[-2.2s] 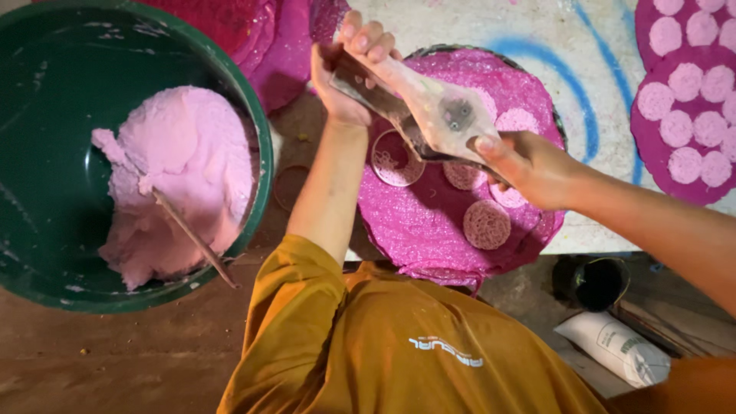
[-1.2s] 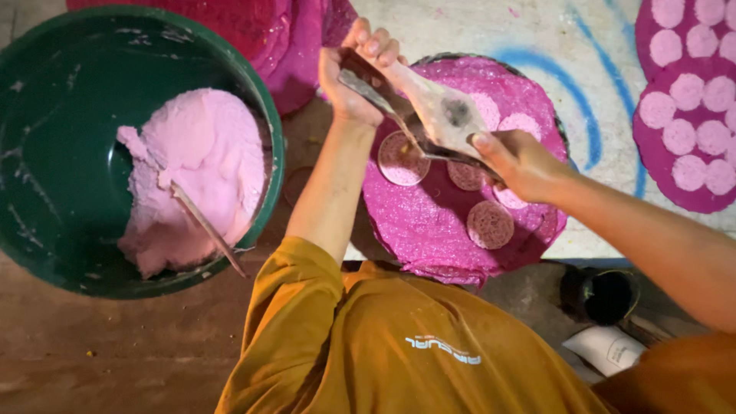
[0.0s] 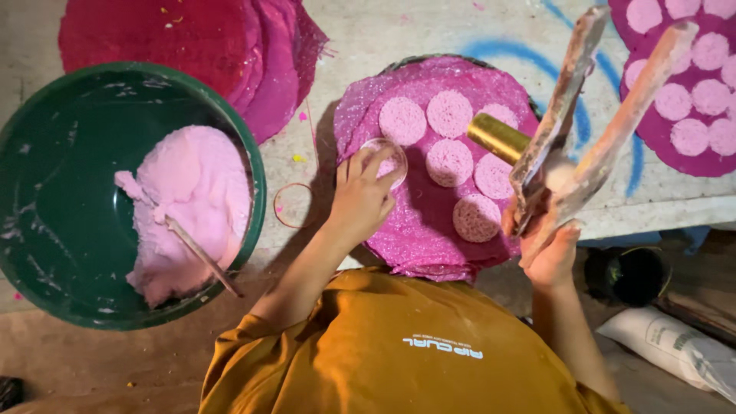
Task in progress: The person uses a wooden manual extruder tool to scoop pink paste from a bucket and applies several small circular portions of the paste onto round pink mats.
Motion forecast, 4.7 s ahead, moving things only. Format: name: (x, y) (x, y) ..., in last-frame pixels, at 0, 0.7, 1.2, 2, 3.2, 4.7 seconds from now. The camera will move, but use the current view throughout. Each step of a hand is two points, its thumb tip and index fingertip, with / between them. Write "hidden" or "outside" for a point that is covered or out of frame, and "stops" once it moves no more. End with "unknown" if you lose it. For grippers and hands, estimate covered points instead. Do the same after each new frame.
wooden extruder with brass nozzle: (558, 161) (571, 168) (580, 170) (430, 123) (400, 125) (494, 89)
white ring mold: (382, 164) (409, 174) (403, 176) (403, 176) (403, 176) (396, 154)
left hand: (391, 197)/(405, 164) (410, 208)/(390, 145) (380, 202)/(334, 155) (292, 56)/(348, 42) (296, 72)/(316, 86) (412, 177)/(369, 119)
right hand: (582, 233)/(531, 192) (589, 235)/(539, 188) (595, 238)/(538, 197) (484, 122)/(472, 171) (440, 130)/(458, 158) (530, 134)/(489, 156)

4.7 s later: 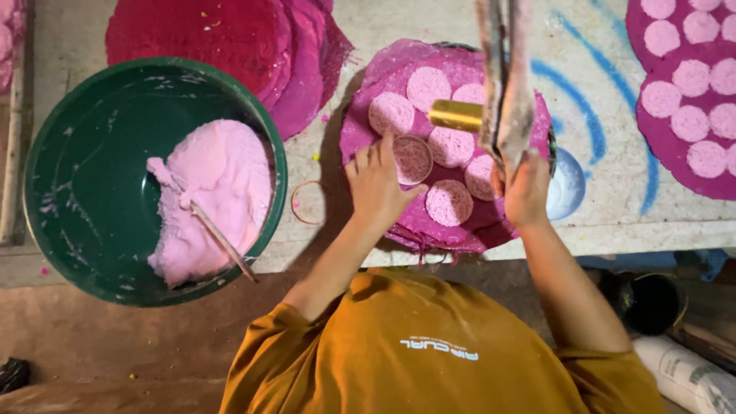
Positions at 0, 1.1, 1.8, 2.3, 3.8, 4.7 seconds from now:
wooden extruder with brass nozzle: (504, 109) (574, 173) (569, 174) (387, 255) outside outside
white ring mold: (408, 160) (354, 166) (346, 158) stops
left hand: (423, 188)/(386, 130) (368, 192)/(333, 137) (355, 170)/(317, 126) (415, 265)/(412, 255) (240, 398)/(259, 370) outside
right hand: (535, 151)/(496, 172) (589, 224)/(537, 219) (581, 228)/(536, 238) (519, 154)/(531, 150) outside/(265, 413) (120, 256)/(138, 222)

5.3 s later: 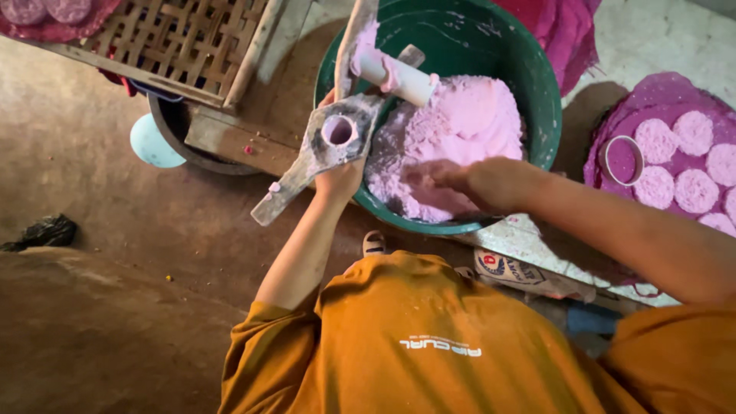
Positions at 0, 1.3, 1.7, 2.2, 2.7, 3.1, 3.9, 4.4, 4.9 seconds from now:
wooden extruder with brass nozzle: (343, 115) (388, 131) (402, 147) (405, 128) (361, 84) (375, 76) (680, 203) outside outside
thin wooden scooping stick: hidden (624, 145) (541, 163) (539, 156) (427, 140) (439, 135) (410, 182) stops
left hand: (370, 123)/(345, 92) (383, 137)/(387, 102) (422, 153)/(412, 105) (420, 143)/(417, 77) (374, 91)/(347, 40) (390, 92)/(341, 25) (561, 257)/(575, 227) (692, 307)/(696, 287) outside
right hand: (461, 194)/(431, 183) (578, 169)/(519, 148) (466, 181)/(451, 159) (450, 155)/(444, 136) (430, 160)/(418, 120) (447, 152)/(443, 120) outside outside outside

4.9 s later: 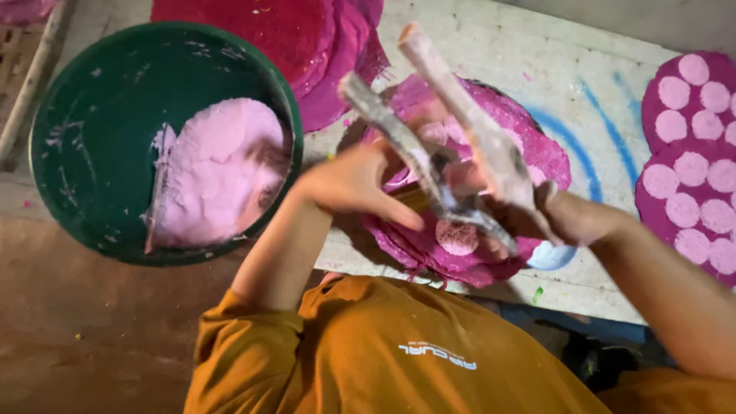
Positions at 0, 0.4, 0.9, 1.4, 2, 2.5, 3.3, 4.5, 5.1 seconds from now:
wooden extruder with brass nozzle: (466, 167) (439, 153) (414, 152) (399, 135) (413, 134) (391, 100) (435, 148) (517, 154) (529, 175)
left hand: (418, 224)/(440, 113) (318, 74)/(350, 83) (302, 87)/(328, 101) (294, 49)/(319, 69) (324, 51)/(344, 66) (280, 109)/(287, 100) (376, 65)/(385, 80) (391, 196)/(403, 174) (390, 200)/(404, 168)
right hand: (548, 189)/(463, 212) (491, 153)/(479, 201) (453, 160)/(462, 194) (436, 150)/(436, 164) (453, 146)/(449, 166) (459, 137)/(430, 137) (476, 159)/(478, 194) (545, 202)/(495, 199) (550, 227)/(500, 208)

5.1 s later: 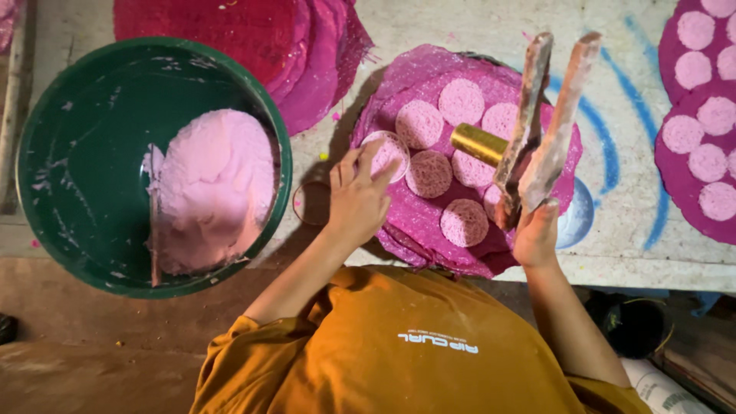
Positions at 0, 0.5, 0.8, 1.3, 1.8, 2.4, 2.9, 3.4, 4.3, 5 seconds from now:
wooden extruder with brass nozzle: (535, 149) (527, 150) (515, 150) (419, 31) (291, 68) (267, 75) stops
white ring mold: (384, 158) (380, 161) (380, 167) (335, 232) (328, 242) hidden hidden hidden hidden hidden
round pink mesh mat: (467, 164) (467, 164) (467, 164) (467, 164) (467, 164) (433, 174) (434, 162) (449, 168) (618, 88) (595, 70)
left hand: (386, 197)/(395, 163) (380, 191)/(387, 148) (393, 194)/(370, 127) (345, 267)/(323, 195) (339, 262)/(325, 217) (335, 223)/(335, 214) (342, 197)/(335, 197) (368, 165)/(365, 163) (580, 35)/(574, 36) (356, 229)/(339, 219)
right hand: (560, 209)/(506, 189) (555, 210)/(504, 179) (545, 207)/(500, 167) (433, 86)/(427, 87) (323, 106)/(326, 94) (532, 150)/(540, 144) (534, 128)/(542, 126) (588, 122)/(591, 128) outside (644, 197)/(653, 198)

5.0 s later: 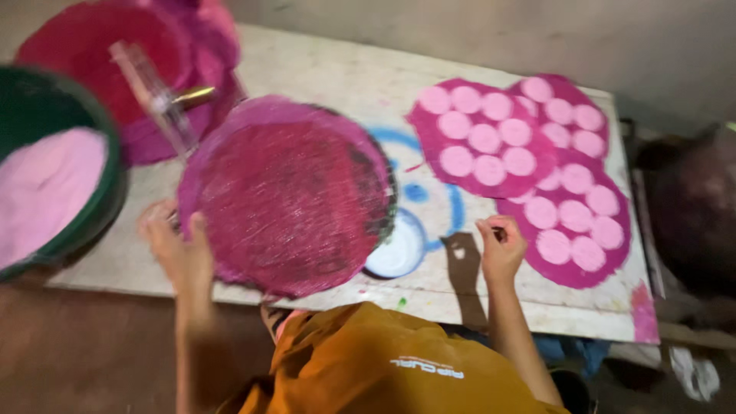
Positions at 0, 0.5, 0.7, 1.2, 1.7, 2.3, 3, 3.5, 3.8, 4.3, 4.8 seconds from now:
wooden extruder with brass nozzle: (159, 103) (159, 103) (159, 103) (149, 60) (179, 138) (153, 348) (114, 267) outside outside outside outside
white ring mold: hidden (201, 230) (187, 233) (189, 218) (222, 207) (209, 202) stops
left hand: (191, 218)/(172, 205) (182, 240)/(170, 224) (158, 257)/(153, 247) (105, 241)/(105, 234) (128, 207)/(99, 157) (151, 325)/(168, 326) (79, 304)/(114, 288) outside outside outside outside
right hand: (478, 223)/(485, 225) (271, 172)/(266, 184) (165, 126)/(168, 104) (168, 85)/(189, 77) (197, 202)/(210, 165) (123, 400)/(160, 349) (199, 193)/(189, 192) outside outside outside outside

